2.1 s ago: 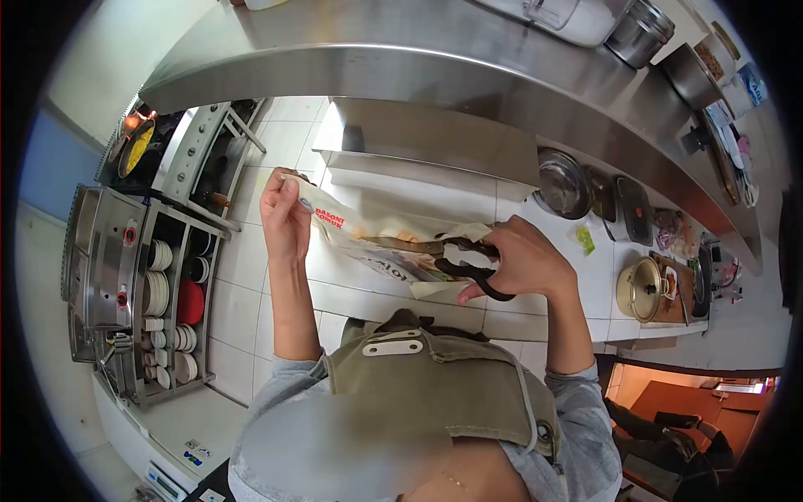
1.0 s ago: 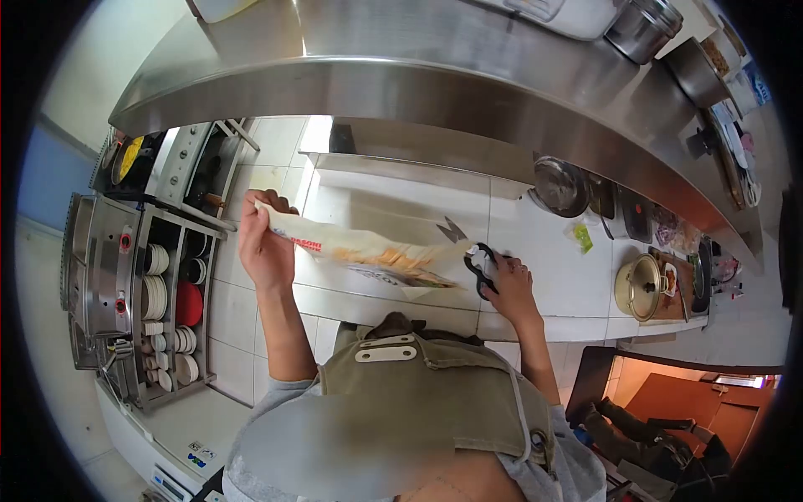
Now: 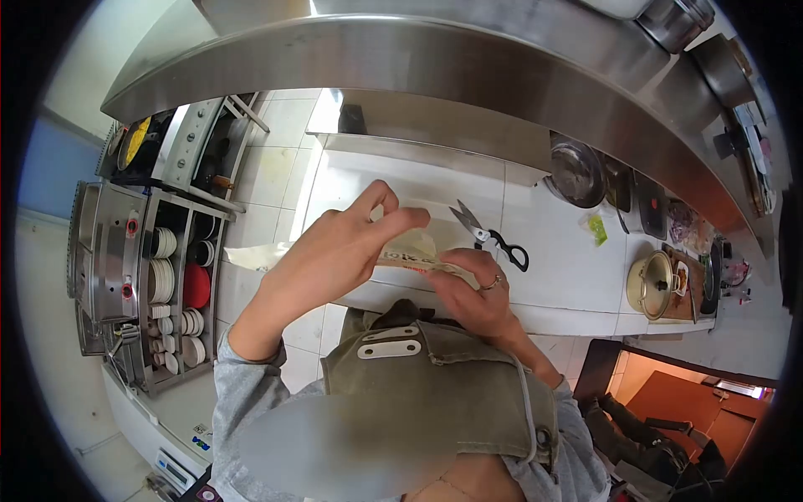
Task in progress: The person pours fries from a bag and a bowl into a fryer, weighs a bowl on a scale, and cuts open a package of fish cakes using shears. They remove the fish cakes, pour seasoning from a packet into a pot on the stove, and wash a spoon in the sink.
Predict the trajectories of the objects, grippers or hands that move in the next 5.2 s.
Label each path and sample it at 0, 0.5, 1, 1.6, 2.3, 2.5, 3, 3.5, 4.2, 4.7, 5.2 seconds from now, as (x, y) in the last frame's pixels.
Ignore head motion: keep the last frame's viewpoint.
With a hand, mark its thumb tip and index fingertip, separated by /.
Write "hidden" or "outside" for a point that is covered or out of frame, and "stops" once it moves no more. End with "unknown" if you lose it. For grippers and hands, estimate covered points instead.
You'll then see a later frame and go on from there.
cream plastic fish cake package: (404, 251) (408, 255) (398, 261) (440, 258) (440, 245) (438, 246) (403, 245) (395, 247) (375, 230) (359, 274) (343, 275)
pair of fish cake skewers: hidden hidden hidden hidden hidden (449, 256) (522, 293) (382, 182) (318, 187) (438, 186) (369, 164)
left hand: (392, 235)/(399, 225) (396, 275)/(389, 252) (375, 226)/(371, 222) (406, 268)/(405, 258) (429, 258)/(420, 258) (418, 238)/(408, 239) (381, 241)/(378, 234) (402, 272)/(412, 253) (410, 247)/(433, 253) (457, 269)/(471, 265) (411, 240)/(434, 237)
right hand: (434, 281)/(434, 273) (437, 290)/(430, 287) (430, 319)/(424, 319) (469, 302)/(464, 286) (465, 285)/(462, 274) (498, 306)/(496, 286) (657, 362)/(662, 348) (500, 272)/(491, 258) (435, 275)/(429, 266) (416, 275)/(409, 265) (474, 306)/(459, 279)

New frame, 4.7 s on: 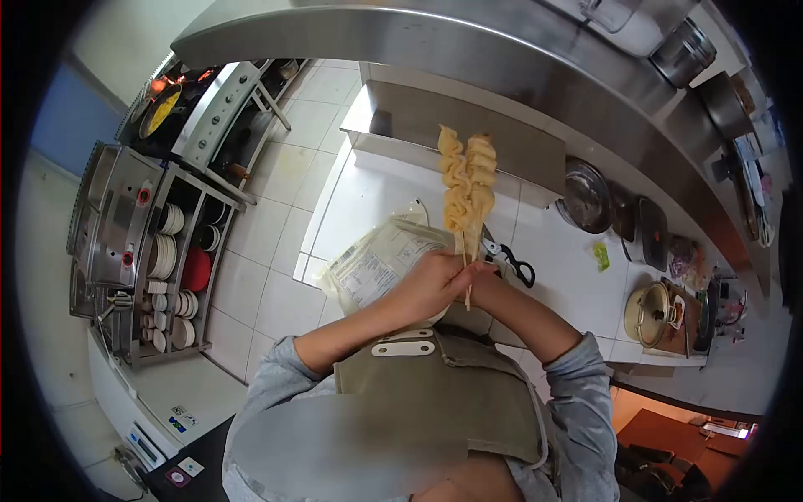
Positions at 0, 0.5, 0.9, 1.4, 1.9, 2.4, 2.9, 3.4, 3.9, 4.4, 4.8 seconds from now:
cream plastic fish cake package: (383, 261) (387, 259) (409, 259) (382, 287) (365, 285) (394, 337) (402, 311) (435, 290) (427, 281) (427, 282) (388, 284)
pair of fish cake skewers: (467, 188) (408, 159) (355, 130) (249, 166) (226, 162) (282, 198) (244, 137) (262, 147) (273, 149) (290, 146) (212, 152)
silver foil seasoning packet: hidden hidden (506, 293) (486, 256) (416, 242) (449, 273) (482, 257) (546, 277) (527, 284) (509, 290) (496, 295)
left hand: (477, 266)/(488, 266) (438, 233)/(458, 234) (369, 231)/(394, 227) (314, 278)/(346, 288) (303, 271)/(327, 296) (348, 347)/(365, 361) (336, 268)/(351, 285) (367, 258)/(391, 293) (362, 246)/(383, 289) (347, 235)/(365, 281) (254, 210)/(276, 245)
right hand: (429, 277)/(422, 268) (490, 301)/(478, 275) (542, 319)/(541, 305) (502, 278)/(500, 267) (418, 281)/(408, 255) (448, 311)/(441, 300) (476, 292)/(473, 280) (510, 307)/(529, 283) (450, 293)/(439, 282) (468, 291)/(451, 286) (493, 311)/(477, 315)

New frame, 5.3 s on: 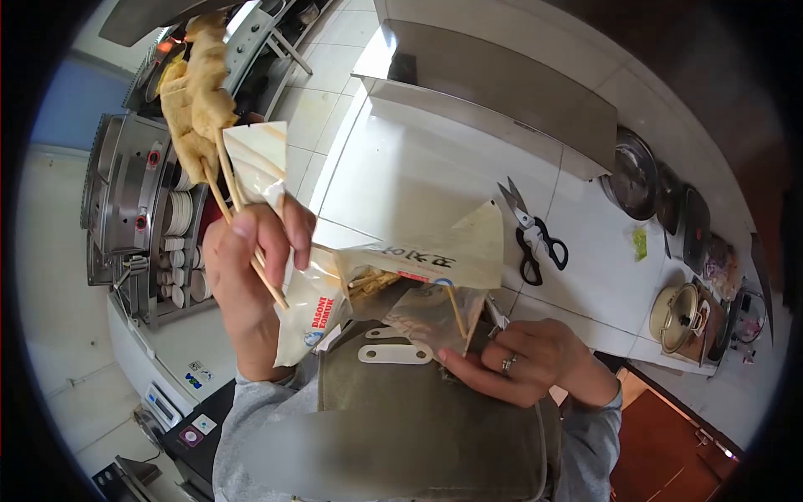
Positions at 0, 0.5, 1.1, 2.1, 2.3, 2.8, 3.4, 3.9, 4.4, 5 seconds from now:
cream plastic fish cake package: (414, 270) (466, 268) (407, 295) (392, 201) (425, 219) (434, 204) stops
pair of fish cake skewers: (201, 107) (285, 161) (210, 157) (137, 167) (143, 179) (135, 155) (154, 82) outside (181, 7) (183, 4)
silver foil seasoning packet: (497, 318) hidden hidden hidden hidden (234, 172) (229, 69) outside outside outside
left hand: (236, 216)/(277, 276) (337, 327)/(359, 376) (261, 316)/(279, 355) (166, 272)/(196, 299) (181, 287)/(202, 314) (150, 211)/(167, 226) (164, 95)/(169, 104) outside (184, 6)/(188, 2) outside
right hand: (483, 344)/(451, 352) (515, 348)/(502, 337) (470, 388)/(450, 371) (435, 240)/(434, 229) (468, 173)/(468, 161) (233, 122)/(237, 128) (236, 57)/(234, 56) outside outside outside

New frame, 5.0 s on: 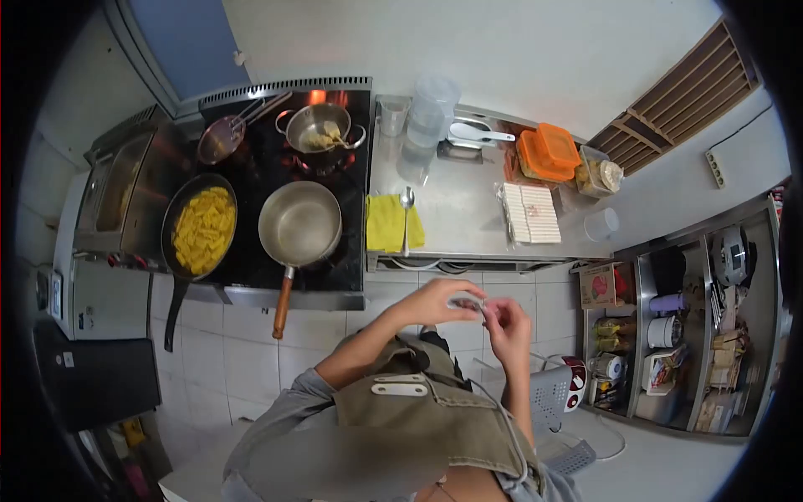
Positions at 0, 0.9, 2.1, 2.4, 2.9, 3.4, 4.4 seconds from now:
silver foil seasoning packet: (468, 304) (429, 347) (133, 458) (130, 480) outside outside outside
left hand: (473, 309)/(480, 286) (358, 363)/(364, 346) (140, 480)/(139, 472) (129, 477)/(129, 479) outside outside outside
right hand: (487, 310)/(489, 308) (433, 329)/(434, 324) (131, 457)/(132, 453) (122, 478)/(121, 474) outside outside outside

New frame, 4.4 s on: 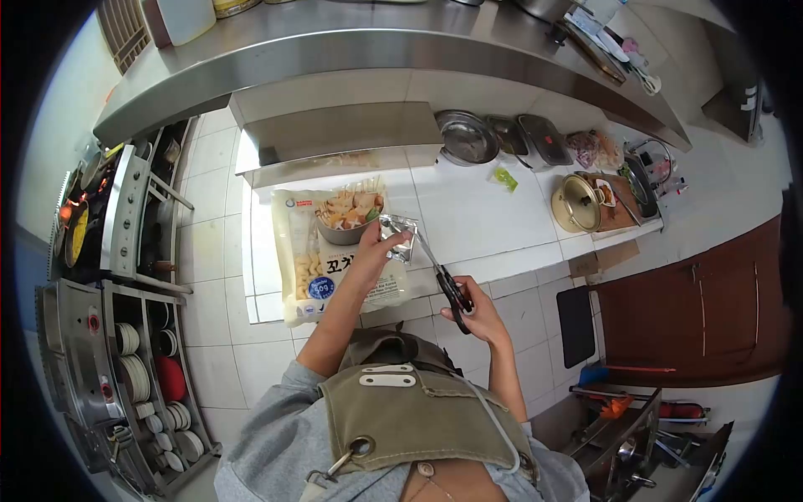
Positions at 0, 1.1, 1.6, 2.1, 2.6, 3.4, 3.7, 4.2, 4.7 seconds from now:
black-handled kitchen shears: (443, 279) (431, 256) (370, 229) (115, 241) hidden hidden hidden hidden hidden
silver foil seasoning packet: (398, 237) (379, 260) (178, 286) (105, 260) (101, 158) (67, 144) (62, 171) (61, 181) (60, 180)
left hand: (405, 236)/(404, 225) (389, 256)/(387, 247) (188, 299)/(178, 273) (105, 264)/(103, 254) (97, 159)/(101, 145) (68, 158)/(69, 159) (68, 170)/(69, 173) (80, 141)/(79, 147) (82, 135)/(81, 141)
right hand: (441, 312)/(455, 282) (432, 286)/(442, 272) (403, 248)/(411, 227) (111, 262)/(112, 267) (108, 157)/(102, 167) (70, 137)/(70, 139) (63, 168)/(62, 168) (62, 177)/(60, 178) (60, 177)/(60, 180)

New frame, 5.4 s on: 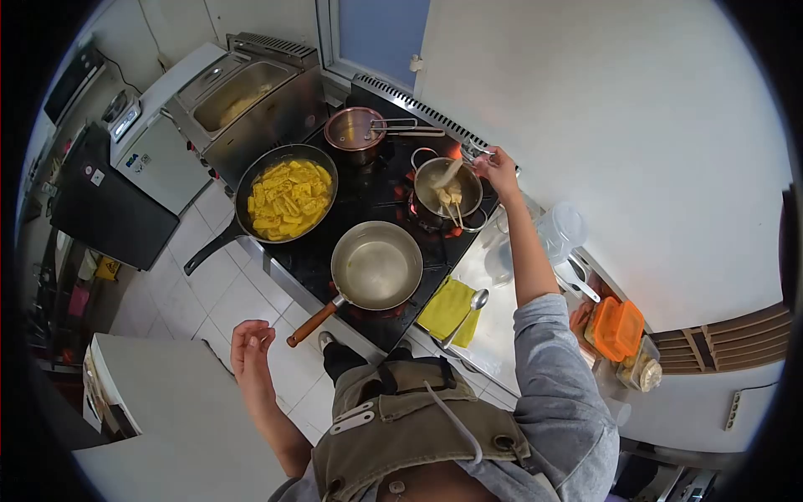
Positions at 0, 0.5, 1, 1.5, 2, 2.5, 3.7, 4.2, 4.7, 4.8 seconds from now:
silver foil seasoning packet: (477, 154) (476, 155) (508, 139) (141, 213) hidden hidden hidden hidden hidden hidden
left hand: (255, 338)/(257, 326) (251, 351)/(253, 340) (248, 361)/(247, 349) (179, 390)/(177, 380) (135, 472)/(131, 468) (104, 420)/(103, 421) (99, 396)/(100, 398) (98, 398)/(99, 400) (95, 369)/(98, 369) (92, 346)/(95, 345)
right hand: (477, 161)/(482, 152) (477, 162)/(482, 152) (508, 151)/(505, 147) (145, 232)/(146, 218) unknown

